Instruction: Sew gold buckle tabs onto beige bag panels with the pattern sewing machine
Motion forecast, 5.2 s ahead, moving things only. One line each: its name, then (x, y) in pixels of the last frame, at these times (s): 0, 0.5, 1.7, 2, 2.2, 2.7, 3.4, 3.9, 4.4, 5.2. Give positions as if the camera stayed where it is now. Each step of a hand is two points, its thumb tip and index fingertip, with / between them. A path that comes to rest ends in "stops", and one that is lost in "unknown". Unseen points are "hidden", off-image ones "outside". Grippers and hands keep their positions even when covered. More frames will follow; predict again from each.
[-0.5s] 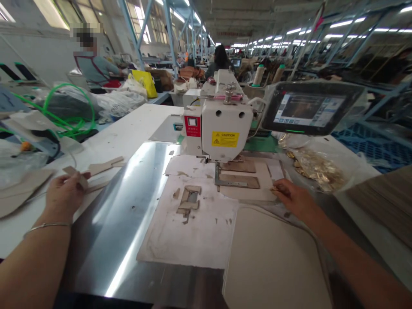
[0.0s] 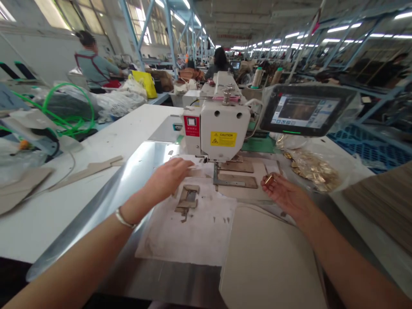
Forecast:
beige tab strip: (192, 167) (251, 184) (243, 173) (244, 174) (242, 174) (245, 173) (250, 174) (250, 173) (251, 174) (244, 174)
gold buckle: (268, 180) hidden (260, 174) (261, 175) (258, 175) stops
left hand: (188, 169)/(191, 166) (246, 189)/(245, 189) (243, 195)/(236, 177) (244, 193)/(235, 174) (244, 192)/(233, 173) (243, 190)/(236, 173) (251, 188)/(248, 173) (251, 189)/(248, 172) (251, 188)/(248, 173) (240, 188)/(238, 176)

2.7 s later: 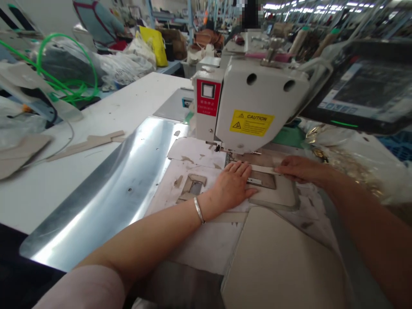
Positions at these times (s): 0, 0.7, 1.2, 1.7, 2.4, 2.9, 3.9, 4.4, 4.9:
beige bag panel: (270, 187) (270, 187) (270, 187) (270, 187) (270, 187) (268, 191) (236, 183) (221, 174) (242, 179)
beige tab strip: (263, 169) (268, 171) (269, 171) (269, 172) (261, 170) (253, 168) (232, 164) (218, 157) (238, 162)
gold buckle: (279, 173) (277, 172) (279, 175) (278, 175) (276, 175) (276, 174) (253, 169) (238, 162) (259, 167)
left hand: (258, 190)/(251, 167) (268, 189)/(267, 169) (267, 189)/(266, 168) (267, 188)/(266, 169) (255, 186)/(253, 172) (239, 179)/(231, 169) (215, 175)/(208, 164) (203, 169)/(196, 159) (219, 179)/(214, 164)
right hand: (270, 169)/(281, 172) (274, 169)/(282, 173) (274, 170)/(280, 170) (270, 171)/(279, 170) (271, 172)/(277, 174) (269, 173)/(276, 174) (251, 168)/(252, 171) (236, 163)/(239, 165) (254, 166)/(259, 167)

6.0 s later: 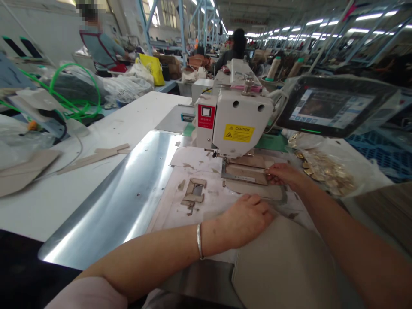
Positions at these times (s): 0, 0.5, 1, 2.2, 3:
beige bag panel: (283, 264) (295, 261) (324, 252) (255, 182) (254, 186)
left hand: (264, 222)/(263, 221) (266, 222)/(269, 224) (275, 239)/(272, 218) (251, 222)/(238, 196) (247, 211)/(240, 201)

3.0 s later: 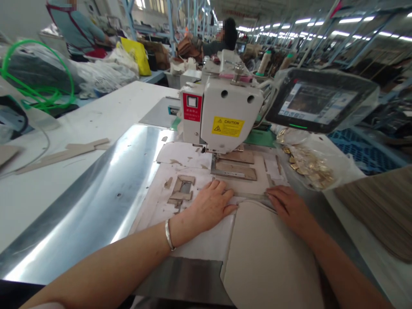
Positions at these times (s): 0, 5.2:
beige bag panel: (243, 182) (248, 172)
left hand: (236, 207)/(230, 197) (222, 208)/(228, 208)

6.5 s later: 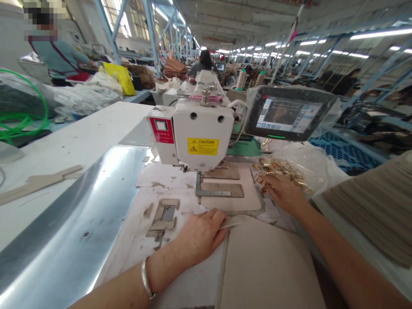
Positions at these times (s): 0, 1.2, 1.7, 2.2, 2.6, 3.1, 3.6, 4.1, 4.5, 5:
beige tab strip: (232, 222) (227, 205) (227, 201) (230, 193) (233, 187) (230, 182) (229, 182) (236, 182) stops
gold buckle: hidden (236, 208) (234, 199) (237, 200) (244, 188) (241, 184) (241, 182) (242, 183) stops
left hand: (224, 229)/(224, 225) (220, 213)/(217, 216) (214, 212)/(215, 212) (231, 201)/(227, 199) (232, 205)/(227, 184) (231, 199)/(221, 178) (231, 199)/(219, 179) (238, 197)/(234, 179) stops
right hand: (269, 186)/(259, 179) (234, 204)/(234, 199) (233, 202)/(233, 197) (239, 205)/(232, 201) (238, 184)/(243, 187) (231, 179)/(239, 183) (235, 180)/(242, 181) (234, 183)/(245, 185) (240, 179)/(244, 179) (241, 179)/(244, 178)

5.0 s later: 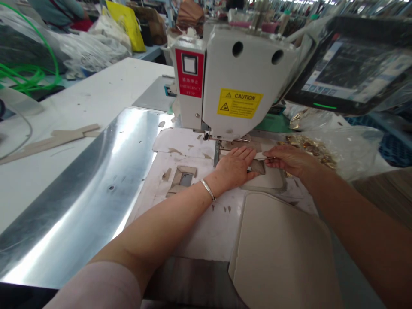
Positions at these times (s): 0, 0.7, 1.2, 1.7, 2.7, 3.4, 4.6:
beige bag panel: (264, 176) (264, 176) (264, 176) (264, 176) (259, 177) (226, 169) (248, 169)
beige tab strip: (259, 156) (261, 157) (259, 158) (252, 157) (246, 158) (218, 152) (239, 152)
gold buckle: (267, 160) (268, 161) (266, 162) (266, 161) (266, 162) (241, 158) (261, 156)
left hand: (258, 172)/(255, 152) (258, 172)/(256, 153) (258, 172)/(256, 155) (247, 172)/(245, 159) (230, 168)/(221, 157) (203, 164)/(194, 155) (214, 170)/(212, 158)
right hand: (264, 155)/(268, 154) (259, 156)/(268, 154) (261, 158)/(266, 158) (262, 158)/(267, 160) (264, 159)/(266, 161) (238, 156)/(239, 158) (258, 154)/(260, 157)

